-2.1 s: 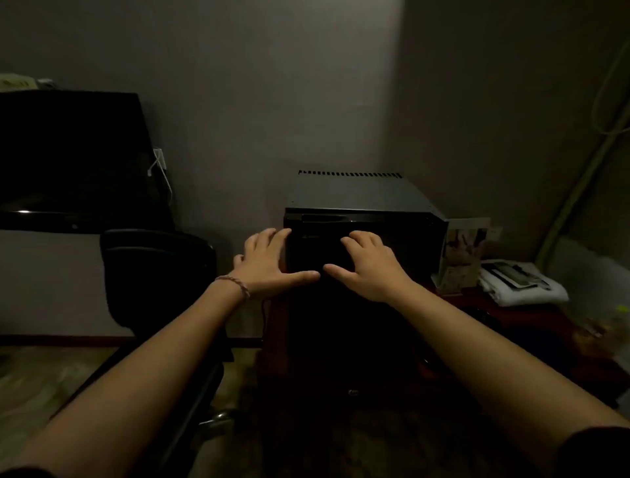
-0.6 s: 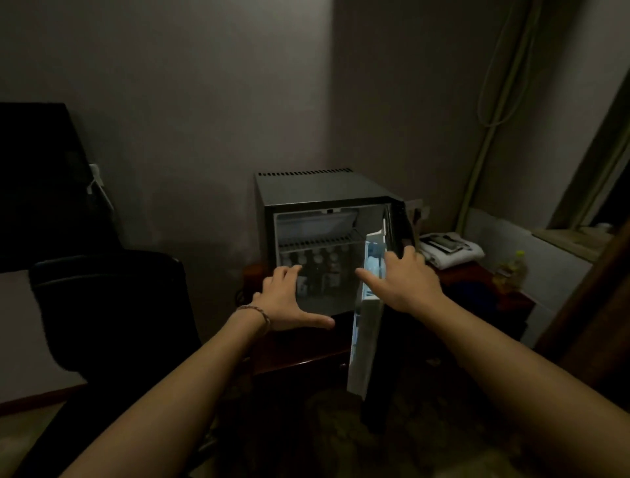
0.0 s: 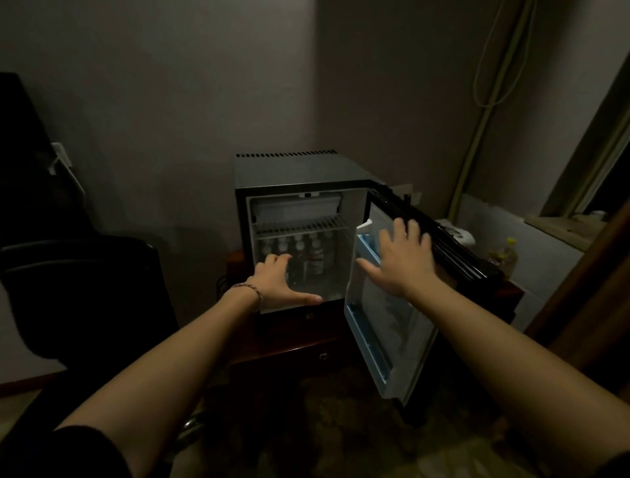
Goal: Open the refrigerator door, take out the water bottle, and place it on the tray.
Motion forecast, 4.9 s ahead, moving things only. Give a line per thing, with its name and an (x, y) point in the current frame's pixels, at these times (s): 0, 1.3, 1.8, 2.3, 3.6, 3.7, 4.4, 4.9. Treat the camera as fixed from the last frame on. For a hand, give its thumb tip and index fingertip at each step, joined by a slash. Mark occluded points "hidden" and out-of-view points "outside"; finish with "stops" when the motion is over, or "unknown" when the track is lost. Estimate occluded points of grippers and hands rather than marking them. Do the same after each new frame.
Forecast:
black mini fridge door: (413, 298) (406, 274) stops
clear water bottle with white cap: hidden hidden (285, 267) (284, 270) (360, 360) (374, 374) (500, 422) (499, 330)
clear water bottle with white cap: hidden hidden (302, 263) (299, 265) (399, 355) (412, 368) (532, 399) (539, 320)
left hand: (322, 301)/(289, 257) (298, 263)/(285, 240) (292, 265)/(289, 248) (291, 258)/(280, 253) (370, 328)/(366, 324) (386, 342)/(380, 338) (533, 389)/(522, 378) (511, 298)/(507, 294)
right hand: (357, 257)/(382, 229) (302, 258)/(302, 246) (303, 252)/(299, 243) (296, 258)/(290, 250) (390, 329)/(388, 321) (407, 345)/(397, 332) (531, 370)/(522, 357) (536, 301)/(528, 294)

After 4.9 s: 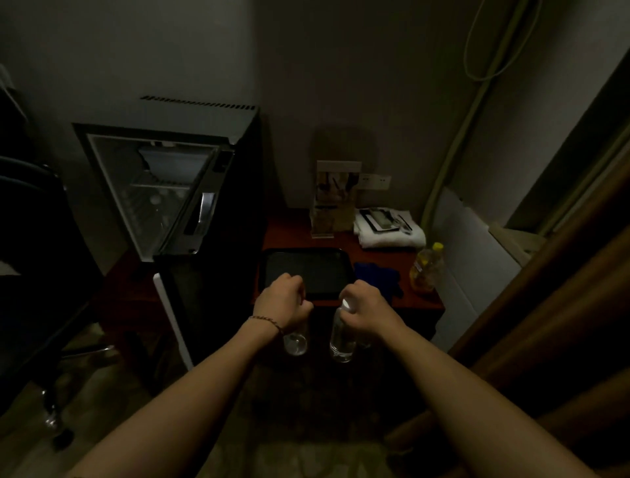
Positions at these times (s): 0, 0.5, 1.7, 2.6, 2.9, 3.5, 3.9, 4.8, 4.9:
clear water bottle with white cap: (295, 331) (303, 279) (320, 252) (321, 247) stops
clear water bottle with white cap: (344, 333) (336, 269) (336, 249) (337, 245) stops
left hand: (310, 299)/(303, 293) (319, 253)/(312, 245) (328, 232)/(324, 229) (330, 230)/(329, 220) (332, 226)/(325, 213) (330, 242)/(316, 226) (327, 288)/(313, 267) (249, 409)/(233, 392) (232, 413)/(214, 397)
right hand: (341, 310)/(340, 300) (335, 249)/(337, 243) (336, 232)/(336, 229) (338, 229)/(337, 224) (339, 226)/(338, 220) (343, 245)/(344, 232) (338, 283)/(340, 262) (261, 409)/(257, 367) (244, 417)/(240, 374)

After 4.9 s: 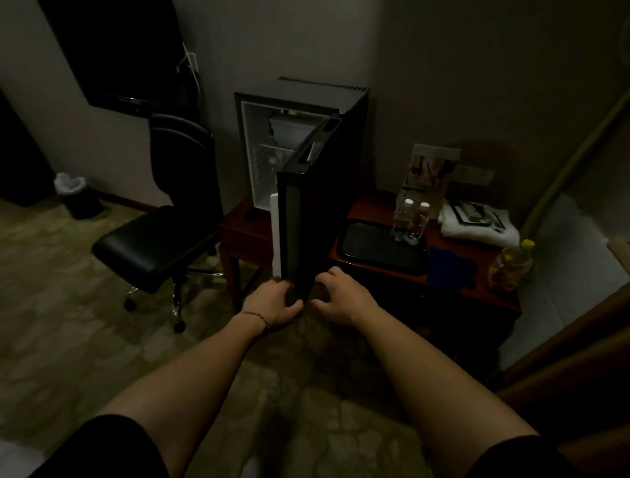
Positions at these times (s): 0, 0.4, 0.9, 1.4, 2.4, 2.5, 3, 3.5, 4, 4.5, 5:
clear water bottle with white cap: hidden hidden hidden hidden hidden hidden hidden hidden (260, 179) (236, 201) (211, 238)
clear water bottle with white cap: hidden hidden hidden hidden hidden hidden hidden hidden (280, 189) (256, 202) (229, 245)
left hand: (303, 300)/(293, 288) (255, 284)/(247, 275) (212, 241)/(208, 235) (224, 200)/(222, 197) (281, 166)/(285, 158) (284, 166)/(287, 161) (286, 161)/(287, 160) (278, 172)/(282, 168) (269, 173)/(272, 173) (249, 190)/(250, 189) (226, 222)/(230, 219)
right hand: (312, 300)/(314, 274) (259, 282)/(264, 264) (217, 242)/(225, 229) (234, 200)/(242, 195) (290, 170)/(302, 166) (291, 167)/(304, 162) (299, 175)/(306, 176) (295, 175)/(304, 174) (281, 178)/(287, 180) (254, 191)/(261, 190) (229, 229)/(235, 228)

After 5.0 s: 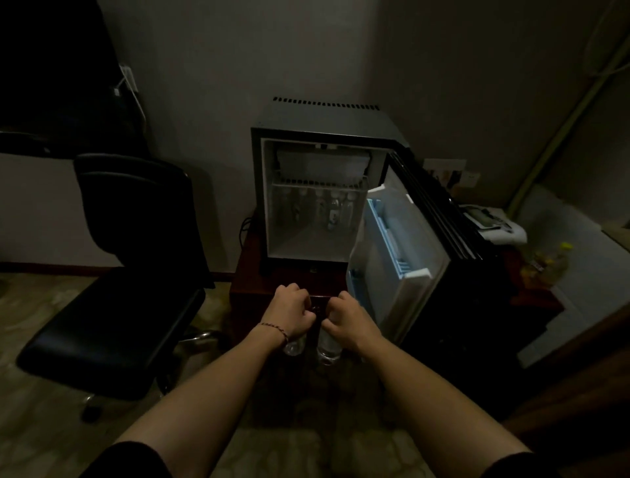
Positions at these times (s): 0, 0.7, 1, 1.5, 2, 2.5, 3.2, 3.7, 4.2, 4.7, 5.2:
clear water bottle with white cap: (295, 335) (338, 407) (394, 423) (461, 394) (460, 312) (448, 268) (434, 261) (437, 257) (440, 254) stops
clear water bottle with white cap: (330, 341) (384, 417) (437, 420) (505, 392) (511, 324) (473, 269) (452, 257) (452, 257) (458, 253) stops
left hand: (311, 308)/(310, 302) (369, 389)/(366, 377) (441, 417)/(432, 401) (511, 373)/(502, 360) (501, 288)/(493, 284) (477, 242)/(472, 240) (456, 236)/(452, 236) (459, 232)/(457, 231) (467, 229)/(455, 226) (493, 251)/(474, 247) (524, 311)/(499, 302)
right hand: (322, 319)/(328, 315) (381, 404)/(383, 388) (451, 413)/(449, 401) (525, 373)/(523, 360) (525, 299)/(526, 294) (488, 246)/(489, 244) (464, 237)/(467, 231) (464, 236)/(464, 233) (473, 230)/(472, 226) (499, 251)/(495, 244) (531, 311)/(527, 299)

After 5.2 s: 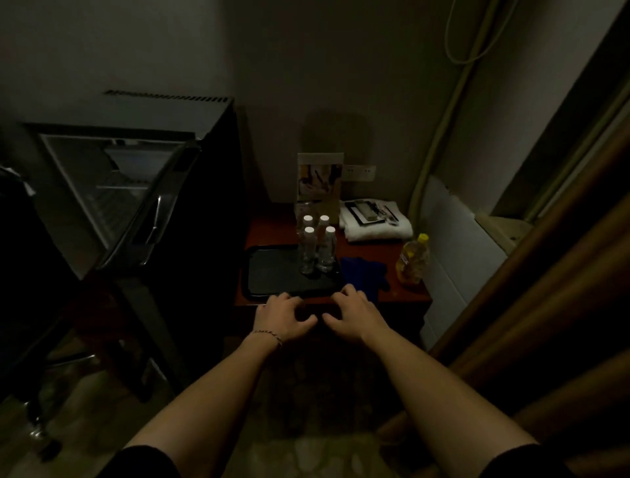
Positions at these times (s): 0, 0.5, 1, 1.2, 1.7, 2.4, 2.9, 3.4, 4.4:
left hand: (316, 314)/(303, 305) (267, 400)/(250, 398) (103, 425)/(90, 421) (41, 400)/(31, 394) (29, 325)/(25, 320) (108, 247)/(112, 238) (127, 228)/(135, 212) (156, 211)/(156, 191) (156, 208)/(160, 202)
right hand: (323, 313)/(330, 300) (275, 408)/(286, 385) (91, 441)/(111, 402) (18, 415)/(43, 382) (30, 324)/(45, 311) (123, 240)/(139, 233) (137, 225)/(150, 223) (167, 207)/(177, 198) (173, 210)/(182, 201)

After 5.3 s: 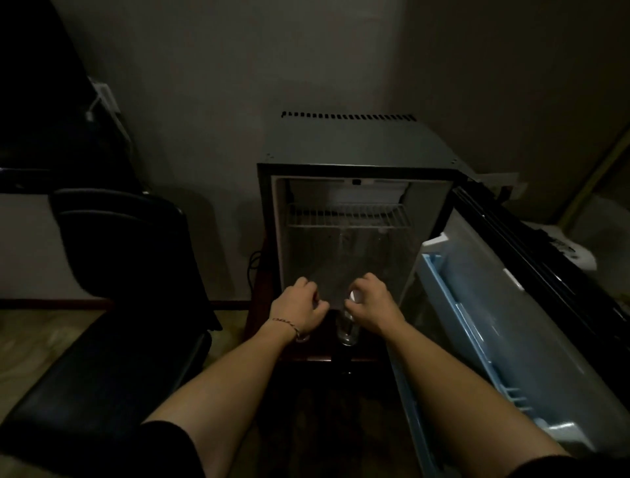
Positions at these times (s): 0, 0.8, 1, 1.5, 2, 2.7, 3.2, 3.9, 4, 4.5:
clear water bottle with white cap: (305, 321) outside outside outside outside (604, 367) (563, 314) (547, 312) (546, 312) (538, 313)
clear water bottle with white cap: (349, 320) outside outside outside outside outside (587, 307) (559, 311) stops
left hand: (327, 300)/(317, 301) outside outside outside outside (620, 330)/(614, 333) (572, 286)/(563, 288) (553, 293)/(549, 293) (551, 294)/(547, 293) (543, 292)/(533, 290)
right hand: (346, 301)/(350, 295) outside/(372, 472) outside outside outside outside (579, 293)/(575, 287) (554, 295)/(549, 292) (553, 295)/(548, 291) (547, 294)/(542, 290)

